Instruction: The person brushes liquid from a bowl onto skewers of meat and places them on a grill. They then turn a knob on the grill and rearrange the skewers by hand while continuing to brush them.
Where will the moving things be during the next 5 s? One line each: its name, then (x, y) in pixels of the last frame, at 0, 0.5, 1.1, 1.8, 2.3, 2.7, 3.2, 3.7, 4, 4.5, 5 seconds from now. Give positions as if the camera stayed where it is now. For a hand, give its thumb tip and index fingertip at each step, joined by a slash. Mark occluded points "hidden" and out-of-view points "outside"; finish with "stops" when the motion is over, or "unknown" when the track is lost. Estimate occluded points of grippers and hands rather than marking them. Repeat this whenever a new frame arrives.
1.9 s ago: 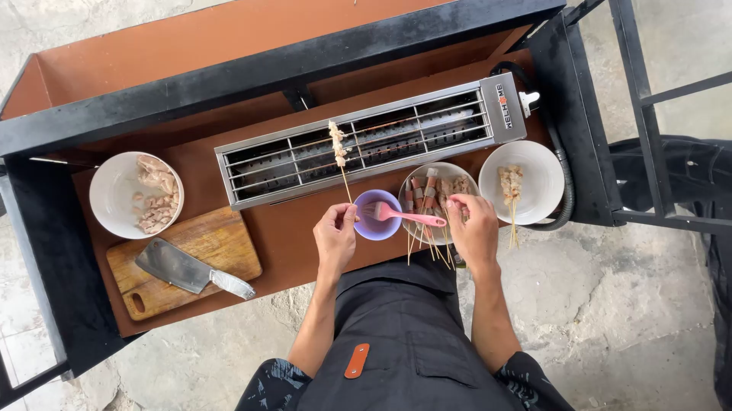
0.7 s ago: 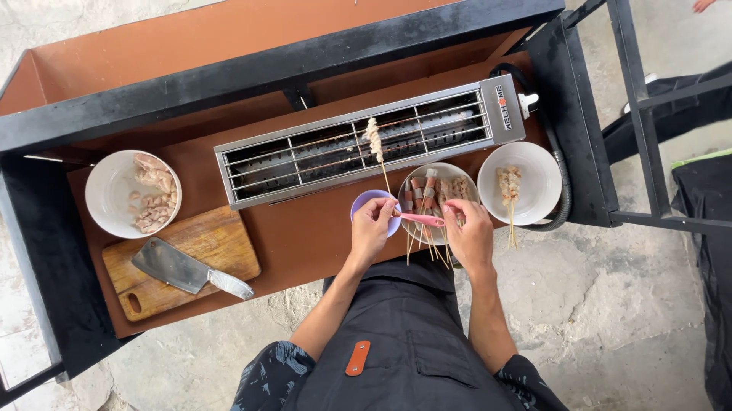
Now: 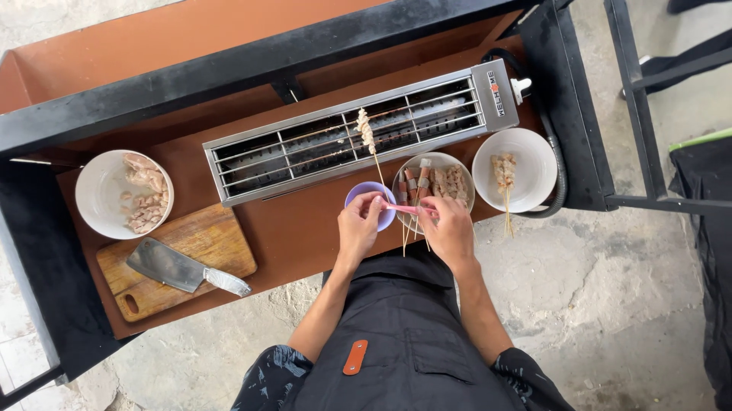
pink basting brush: (401, 209) (399, 220) (401, 212) (464, 192) (507, 195) (512, 187) (512, 193) (513, 198) (514, 182) (508, 188) (503, 188)
left hand: (379, 199)/(381, 195) (389, 222)/(386, 218) (404, 242)/(401, 240) (463, 229)/(443, 223) (462, 223)/(454, 228) (460, 221)/(456, 226) (459, 220)/(456, 223) (460, 223)/(461, 228) stops
right hand: (419, 211)/(424, 203) (406, 229)/(411, 223) (405, 215)/(411, 213) (485, 195)/(483, 193) (518, 196)/(518, 194) (526, 191)/(527, 188) (527, 193)/(527, 191) (524, 198)/(524, 196) (529, 186)/(527, 183) (523, 187)/(523, 185) (516, 186)/(517, 185)

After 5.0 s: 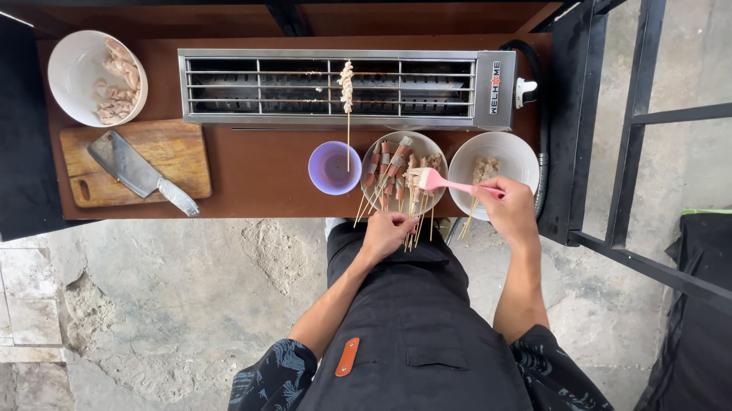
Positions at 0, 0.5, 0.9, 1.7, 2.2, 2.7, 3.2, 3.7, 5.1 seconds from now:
pink basting brush: (455, 185) (447, 178) (447, 179) (449, 162) (442, 186) (446, 193) (451, 198) (453, 188) (368, 180)
chicken skewer: (411, 192) (408, 190) (409, 188) (410, 190) (412, 191) (412, 192) (414, 192) (414, 190) (322, 199)
chicken skewer: (417, 194) (415, 192) (417, 190) (419, 192) (420, 193) (421, 194) (423, 194) (424, 193) (328, 200)
left hand: (415, 219)/(413, 225) (409, 215)/(412, 224) (410, 218)/(410, 224) (410, 220)/(409, 225) (409, 219)/(409, 222) (411, 221)/(410, 222) (414, 221)/(412, 223) (415, 220)/(413, 223) (324, 229)/(327, 229)
right hand: (473, 189)/(477, 189) (464, 182)/(466, 180) (464, 182)/(468, 180) (457, 171)/(463, 165) (451, 193)/(454, 187) (456, 199)/(458, 193) (460, 204)/(460, 197) (463, 196)/(463, 191) (381, 193)/(381, 181)

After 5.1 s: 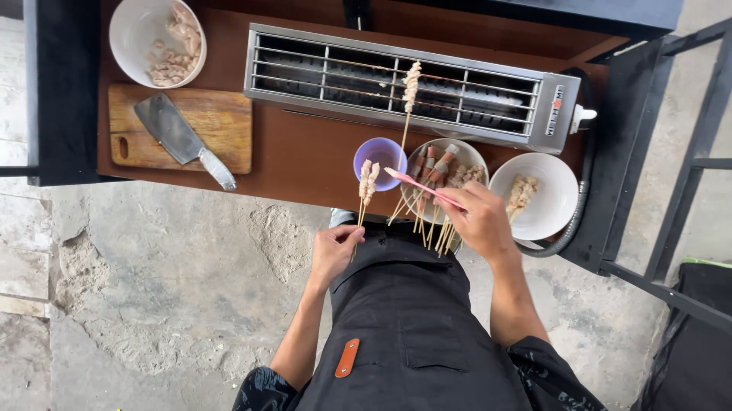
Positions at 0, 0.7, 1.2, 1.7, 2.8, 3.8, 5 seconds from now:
chicken skewer: (361, 199) (361, 181) (406, 143) (420, 122) stops
chicken skewer: (367, 201) (367, 185) (412, 148) (426, 126) stops
left hand: (361, 229)/(362, 229) (355, 217)/(358, 214) (402, 183)/(406, 183) (419, 156)/(423, 156) (416, 152)/(416, 154) (414, 156)/(410, 156) (414, 150)/(409, 158)
right hand: (437, 202)/(439, 190) (423, 183)/(433, 179) (418, 197)/(424, 191) (421, 179)/(414, 182) (423, 170)/(422, 170) (419, 166)/(425, 163) (423, 153)/(424, 151)

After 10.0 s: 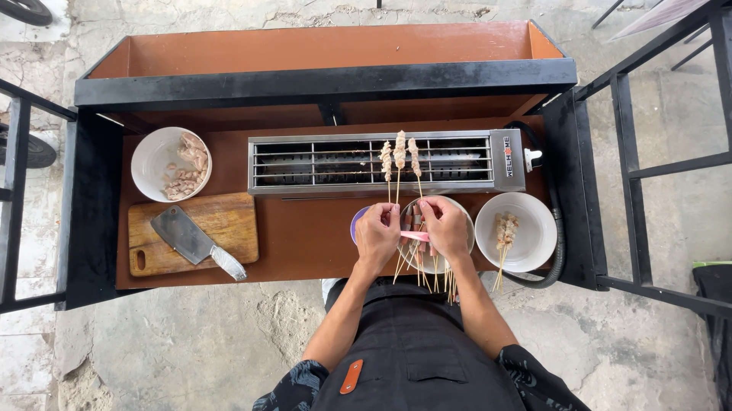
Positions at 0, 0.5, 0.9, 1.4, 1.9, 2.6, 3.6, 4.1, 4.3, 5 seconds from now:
left hand: (397, 206)/(395, 210) (399, 211)/(395, 214) (401, 214)/(398, 217) (401, 215)/(398, 218) (401, 214)/(397, 218) (356, 208)/(350, 201) (355, 212)/(351, 206) (355, 221)/(351, 218) stops
right hand: (423, 203)/(421, 201) (415, 207)/(416, 205) (414, 208)/(415, 208) (415, 205)/(415, 206) (412, 208)/(415, 206) (419, 237)/(429, 236) (421, 244)/(429, 247) stops

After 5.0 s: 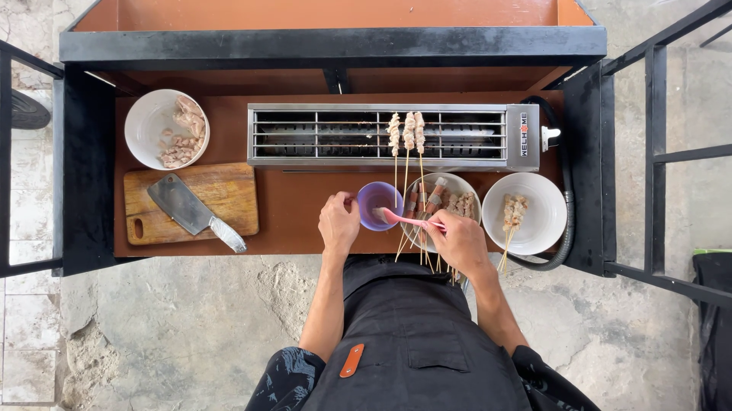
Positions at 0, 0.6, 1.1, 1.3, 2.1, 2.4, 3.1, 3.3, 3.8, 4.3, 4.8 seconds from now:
pink basting brush: (407, 220) (408, 223) (408, 221) (408, 224) (454, 152) (449, 130) (459, 132) (461, 148) (458, 136) (437, 127) (431, 134)
right hand: (424, 224)/(432, 226) (421, 227)/(429, 229) (425, 225)/(433, 227) (425, 226)/(433, 229) (487, 158)/(488, 157) (478, 129)/(481, 132) (489, 132)/(491, 137) (491, 147)/(494, 148) (485, 136)/(490, 140) (459, 130)/(463, 136) (456, 140)/(459, 143)

